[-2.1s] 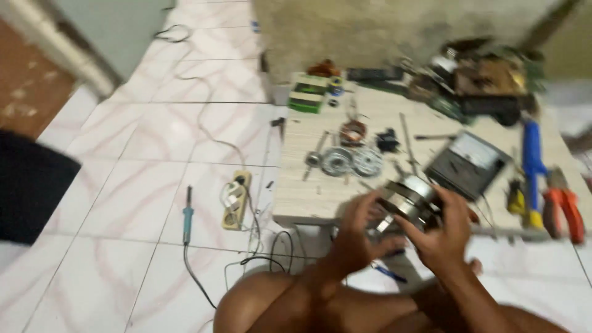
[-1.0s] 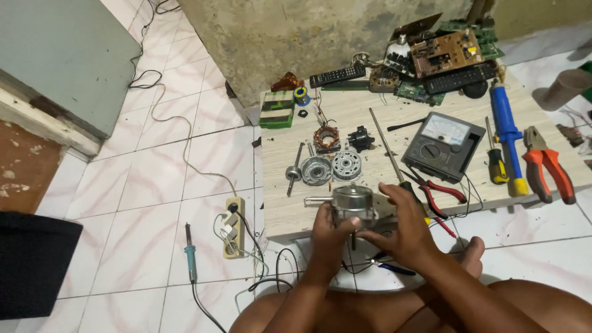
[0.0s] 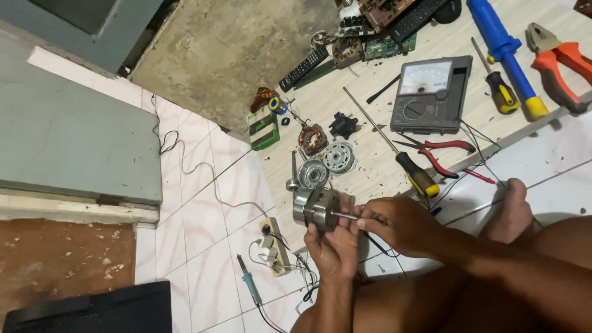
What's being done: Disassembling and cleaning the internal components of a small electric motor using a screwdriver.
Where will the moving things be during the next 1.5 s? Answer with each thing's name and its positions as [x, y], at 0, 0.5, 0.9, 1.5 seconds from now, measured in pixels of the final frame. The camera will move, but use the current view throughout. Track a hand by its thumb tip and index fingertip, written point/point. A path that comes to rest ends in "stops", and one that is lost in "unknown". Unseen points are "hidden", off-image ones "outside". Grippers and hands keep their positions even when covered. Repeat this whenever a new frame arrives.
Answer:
silver electric motor: [316, 208] [336, 213] [356, 226] [362, 216]
left hand: [313, 226]/[326, 195] [355, 232]/[323, 206] [370, 245]/[329, 216] [326, 224]/[306, 193]
right hand: [365, 226]/[371, 230] [366, 239]/[355, 196] [382, 251]/[353, 199] [378, 252]/[360, 192]

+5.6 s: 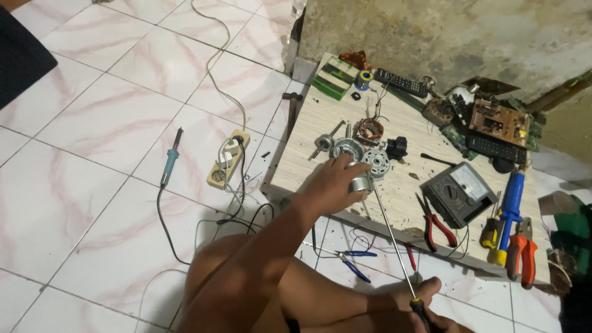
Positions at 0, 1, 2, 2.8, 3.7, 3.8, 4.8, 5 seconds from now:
silver electric motor: [358, 179] [354, 179] [358, 193] [368, 189] [366, 191] stops
long screwdriver with black and yellow handle: [404, 268] [427, 240] hidden [444, 246] [446, 248] [448, 249] [459, 253] [461, 251]
left hand: [362, 194]/[368, 167] [361, 197]/[359, 161] [371, 206]/[359, 186] [372, 212]/[379, 168] [368, 171]/[370, 169] stops
right hand: [416, 320]/[420, 311] [439, 258]/[433, 259] [426, 242]/[426, 246] [416, 227]/[422, 215] [417, 219]/[415, 221] [420, 216]/[413, 220] [415, 208]/[418, 207] [416, 208]/[418, 207]

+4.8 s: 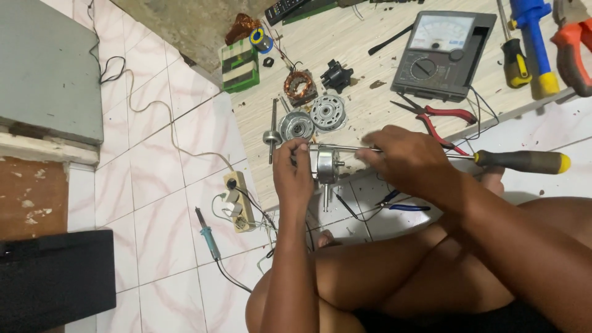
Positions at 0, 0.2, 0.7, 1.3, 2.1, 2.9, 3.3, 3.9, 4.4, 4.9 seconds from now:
long screwdriver with black and yellow handle: [442, 155] [444, 152] [452, 153] [454, 160] [453, 161] [453, 162] [454, 162] [461, 163] [481, 161] [484, 159]
left hand: [303, 146]/[307, 142] [302, 146]/[306, 142] [300, 147]/[303, 146] [306, 148]/[303, 148] [291, 150]/[291, 148] [296, 151]/[294, 139] [295, 152]/[296, 143] [307, 152]/[305, 146] [318, 156]/[316, 151] [332, 162]/[325, 150]
right hand: [363, 149]/[368, 143] [364, 148]/[367, 144] [369, 148]/[372, 145] [372, 150]/[379, 150] [373, 150]/[377, 151] [373, 153]/[376, 152] [373, 153]/[376, 152] [376, 155]/[378, 154] [391, 152]/[389, 153] [393, 152]/[391, 152]

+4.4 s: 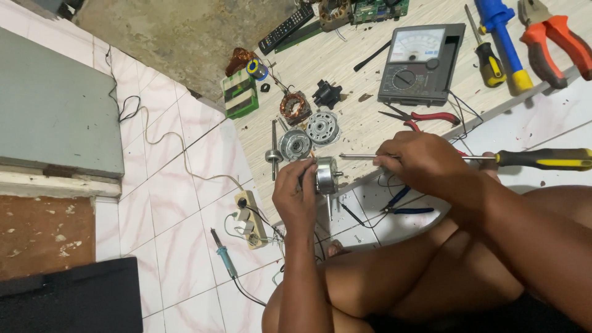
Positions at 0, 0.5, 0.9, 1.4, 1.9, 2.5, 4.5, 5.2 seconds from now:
silver electric motor: [322, 176] [321, 176] [318, 174] [319, 174] [319, 174] [319, 174] [316, 175] [310, 174]
long screwdriver with black and yellow handle: [470, 158] [472, 156] [460, 155] [431, 165] [440, 192] [423, 193] [428, 145] [423, 194]
left hand: [315, 166]/[312, 161] [328, 170]/[320, 159] [338, 173]/[325, 156] [314, 171]/[310, 165] [275, 176]/[269, 173] [337, 132]/[336, 128] [326, 196]/[289, 180] [318, 195]/[290, 186]
right hand: [383, 157]/[383, 157] [385, 156]/[384, 156] [375, 167]/[376, 168] [381, 154]/[375, 149] [376, 187]/[375, 181] [402, 202]/[401, 205] [457, 174]/[446, 157] [452, 214]/[444, 201]

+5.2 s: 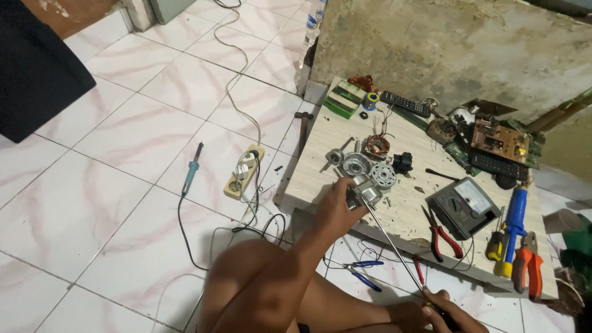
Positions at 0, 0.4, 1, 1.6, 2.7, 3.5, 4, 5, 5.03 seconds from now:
silver electric motor: [364, 191] [365, 192] [361, 192] [365, 193] [382, 192] [383, 192] [383, 194] [373, 196] [373, 196]
long screwdriver with black and yellow handle: [415, 279] [418, 278] [416, 275] [424, 266] [443, 263] [451, 261] [455, 266] [456, 272] [456, 272]
left hand: [364, 210]/[352, 183] [363, 213]/[353, 186] [359, 213]/[351, 190] [366, 215]/[354, 189] [370, 197]/[375, 189] [374, 193]/[380, 190] [373, 194]/[378, 191] [361, 189]/[360, 187] [360, 188]/[360, 186]
right hand: [426, 310]/[426, 297] [432, 311]/[433, 299] [431, 307]/[432, 288] [423, 270]/[428, 278] [427, 249]/[429, 250] [421, 238]/[422, 237] [416, 234]/[417, 234] stops

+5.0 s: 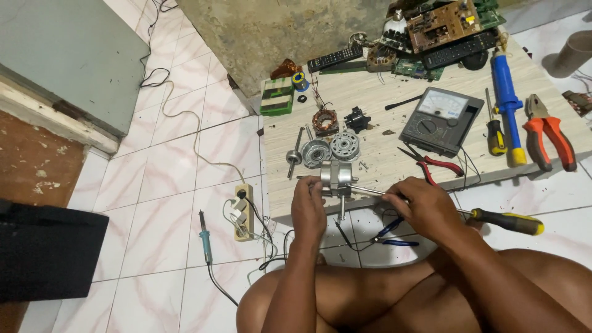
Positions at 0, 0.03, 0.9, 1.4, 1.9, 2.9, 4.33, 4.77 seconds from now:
silver electric motor: [336, 179] [336, 178] [336, 177] [340, 178] [357, 184] [350, 185] [340, 187] [344, 199]
long screwdriver with black and yellow handle: [444, 207] [444, 207] [446, 211] [461, 195] [457, 216] [423, 230] [422, 226] [424, 249]
left hand: [315, 184]/[317, 180] [314, 184]/[316, 180] [348, 191]/[349, 189] [363, 192]/[366, 188] [371, 160]/[372, 160] [343, 214]/[335, 178] [360, 196]/[325, 168] [354, 206]/[322, 175]
right hand: [389, 196]/[391, 194] [389, 197]/[392, 194] [394, 198]/[397, 196] [438, 179]/[434, 172] [434, 193]/[424, 190] [427, 241]/[429, 246] [418, 240]/[423, 241] [427, 255]/[428, 267]

